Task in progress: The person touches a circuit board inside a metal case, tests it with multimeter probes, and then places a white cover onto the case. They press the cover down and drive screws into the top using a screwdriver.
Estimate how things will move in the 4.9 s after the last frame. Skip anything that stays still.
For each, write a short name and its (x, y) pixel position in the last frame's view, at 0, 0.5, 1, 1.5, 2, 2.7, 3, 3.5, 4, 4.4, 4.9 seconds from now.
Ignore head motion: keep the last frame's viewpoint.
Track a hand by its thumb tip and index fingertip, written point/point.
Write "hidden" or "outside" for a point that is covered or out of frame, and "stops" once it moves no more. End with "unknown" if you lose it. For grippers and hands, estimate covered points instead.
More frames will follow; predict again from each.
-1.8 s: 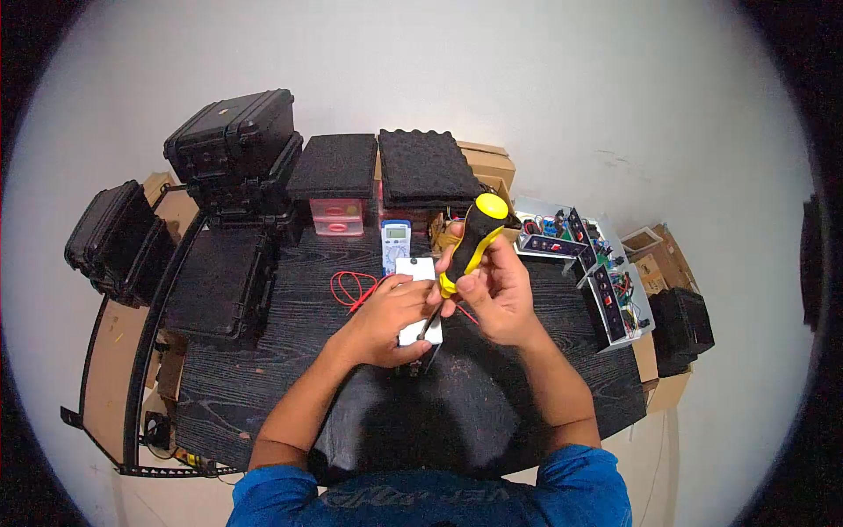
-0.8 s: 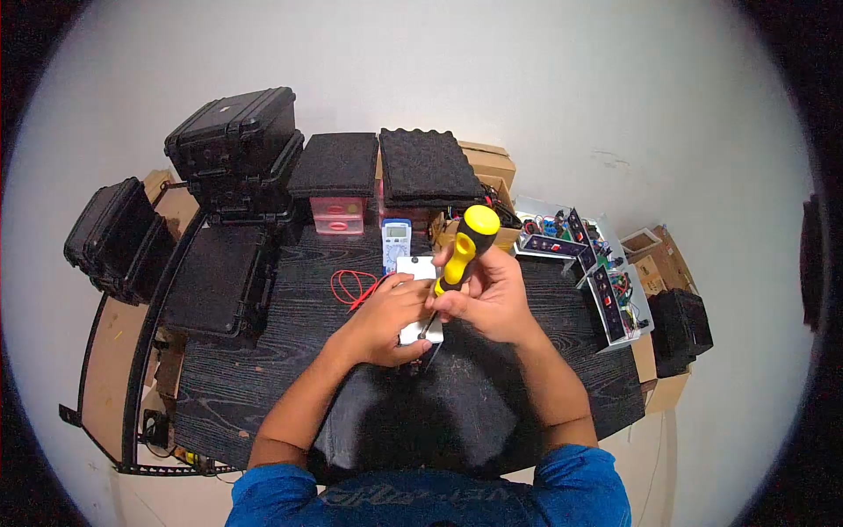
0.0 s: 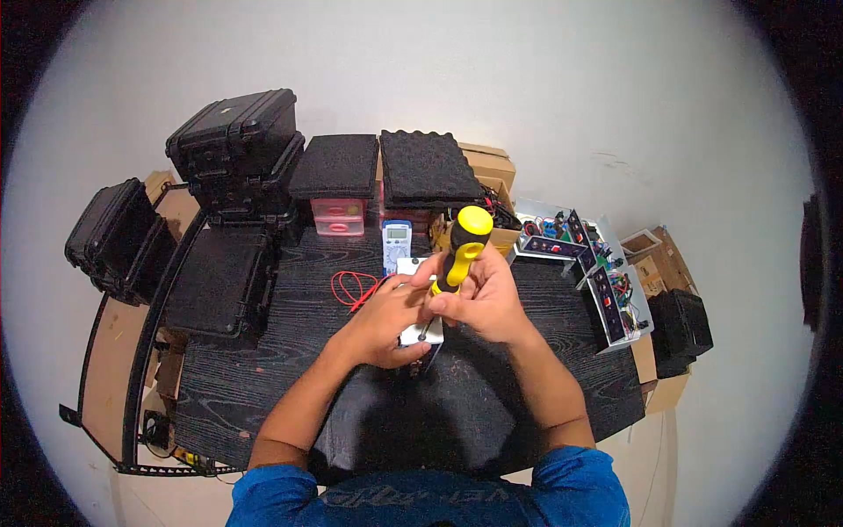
yellow and black screwdriver: (454, 263) (452, 259) (439, 256) (450, 265) (439, 267) (455, 190) (449, 189) (429, 192) (425, 186) stops
right hand: (435, 292)/(429, 252) (438, 307)/(430, 261) (428, 297)/(423, 253) (426, 290)/(423, 249) (427, 302)/(425, 257) (452, 199)/(442, 181) (444, 200)/(436, 181) (422, 211)/(421, 195) (419, 204)/(423, 189) (422, 201)/(422, 191) (415, 208)/(425, 189)

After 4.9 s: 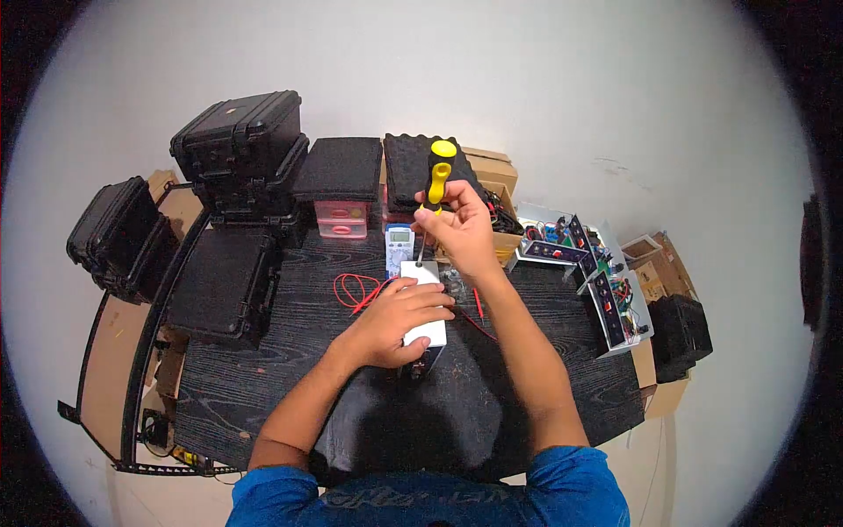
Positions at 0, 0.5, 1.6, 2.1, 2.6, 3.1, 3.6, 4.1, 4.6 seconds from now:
yellow and black screwdriver: (436, 191) (437, 191) (500, 296) (506, 304) stops
white metal case: (423, 318) (423, 318) (423, 317) (448, 315) (425, 334) (415, 348) (410, 349) (412, 347) (426, 324)
right hand: (420, 211)/(430, 192) (420, 212)/(430, 197) (500, 300)/(510, 295) (478, 289)/(483, 260) (468, 301)/(468, 306) (438, 323)/(458, 315) (410, 393)/(393, 325) (421, 383)/(397, 308) (422, 378)/(449, 278)

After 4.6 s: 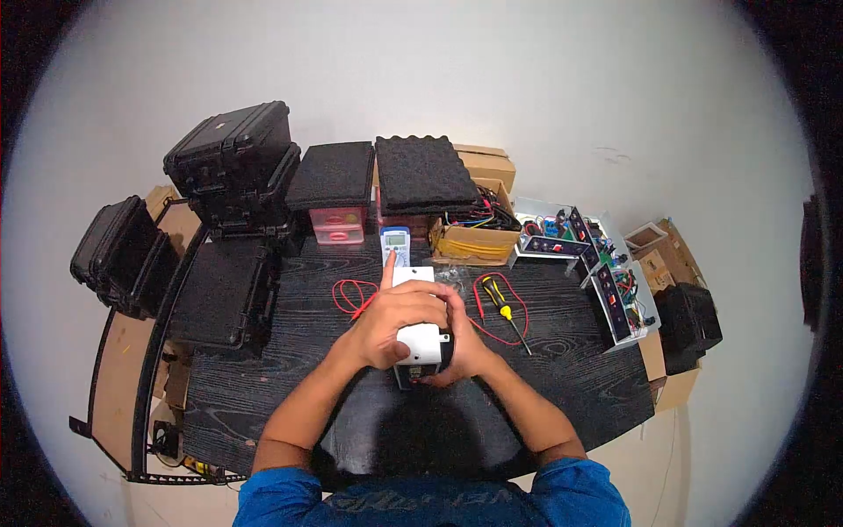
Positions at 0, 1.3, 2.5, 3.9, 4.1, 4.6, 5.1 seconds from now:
left hand: (401, 349)/(442, 326) (428, 376)/(445, 337) (429, 374)/(446, 337) (434, 377)/(456, 330) (436, 377)/(456, 329) (435, 374)/(452, 336) (430, 361)/(422, 359)
right hand: (420, 382)/(442, 280) (446, 273)/(446, 269) (433, 364)/(426, 356) (430, 366)/(433, 352) (430, 365)/(436, 349) (431, 356)/(446, 341) (455, 271)/(456, 269)

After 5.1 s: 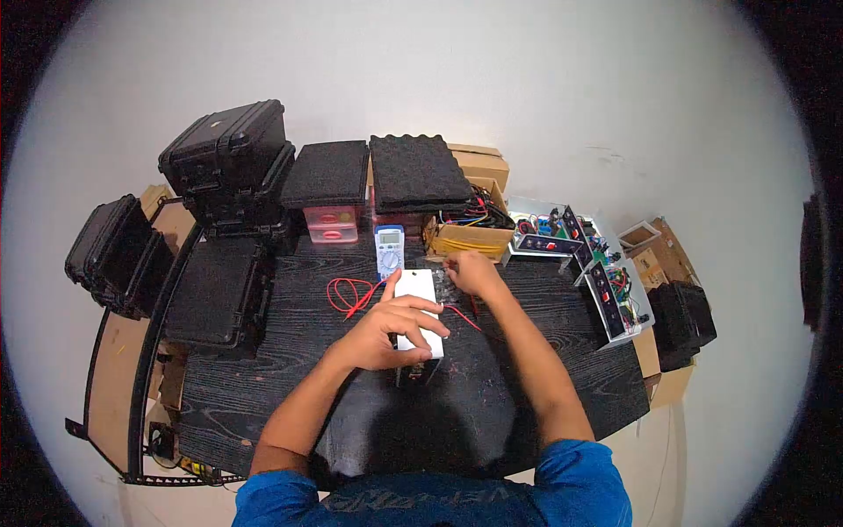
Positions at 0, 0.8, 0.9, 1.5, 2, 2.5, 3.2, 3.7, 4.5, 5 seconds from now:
yellow and black screwdriver: (489, 302) (489, 302) (489, 302) (489, 302) (489, 302) (489, 302) (495, 212) (438, 199) (426, 197) (439, 198)
small black screw: hidden hidden (438, 263) hidden hidden hidden hidden (413, 272) stops
left hand: (427, 358)/(419, 356) (414, 272)/(432, 276) (400, 246)/(428, 266) (395, 229)/(433, 246) (404, 239)/(430, 251) (410, 263)/(419, 268) (411, 268)/(418, 272) (411, 267)/(418, 272) (408, 261)/(422, 258) (422, 349)/(441, 322)
right hand: (449, 270)/(451, 267) (447, 271)/(450, 265) (442, 258)/(445, 249) (415, 274)/(412, 267) (416, 273)/(411, 264) (474, 274)/(483, 264) (490, 224)/(488, 200) (438, 213)/(440, 179) (418, 212)/(421, 184) (435, 208)/(441, 187)

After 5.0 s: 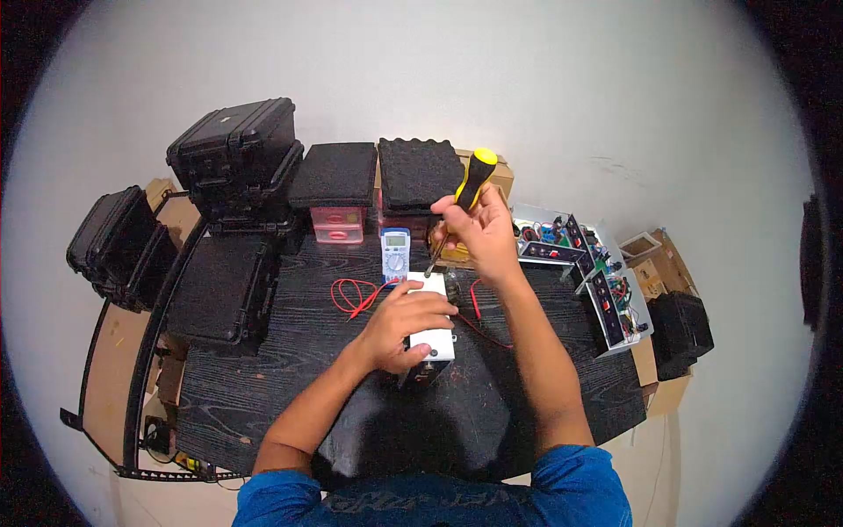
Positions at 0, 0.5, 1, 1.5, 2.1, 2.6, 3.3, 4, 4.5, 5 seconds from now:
right hand: (447, 212)/(454, 191) (443, 216)/(450, 195) (446, 213)/(450, 193) (446, 218)/(449, 200) (455, 218)/(456, 199) (463, 220)/(450, 205) (453, 217)/(452, 203) (452, 218)/(453, 198) (448, 216)/(452, 200) (473, 204)/(456, 190)

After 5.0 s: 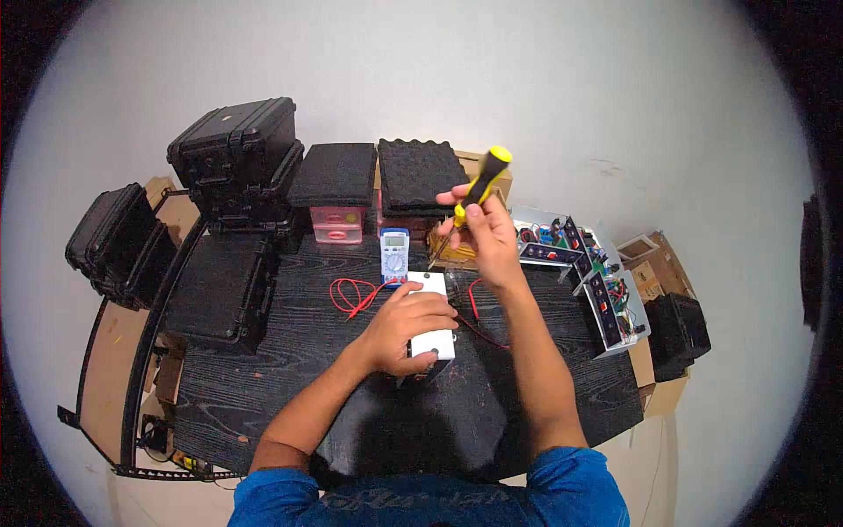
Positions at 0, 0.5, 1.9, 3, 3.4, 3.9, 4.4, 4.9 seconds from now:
yellow and black screwdriver: (473, 196) (502, 281) (501, 285) (503, 287) (505, 289) (506, 291) (500, 290) (532, 261)
right hand: (471, 205)/(455, 190) (507, 294)/(476, 269) (497, 304)/(481, 272) (485, 310)/(483, 267) (486, 303)/(480, 271) (492, 314)/(484, 275) (492, 314)/(479, 278) (538, 268)/(519, 245)

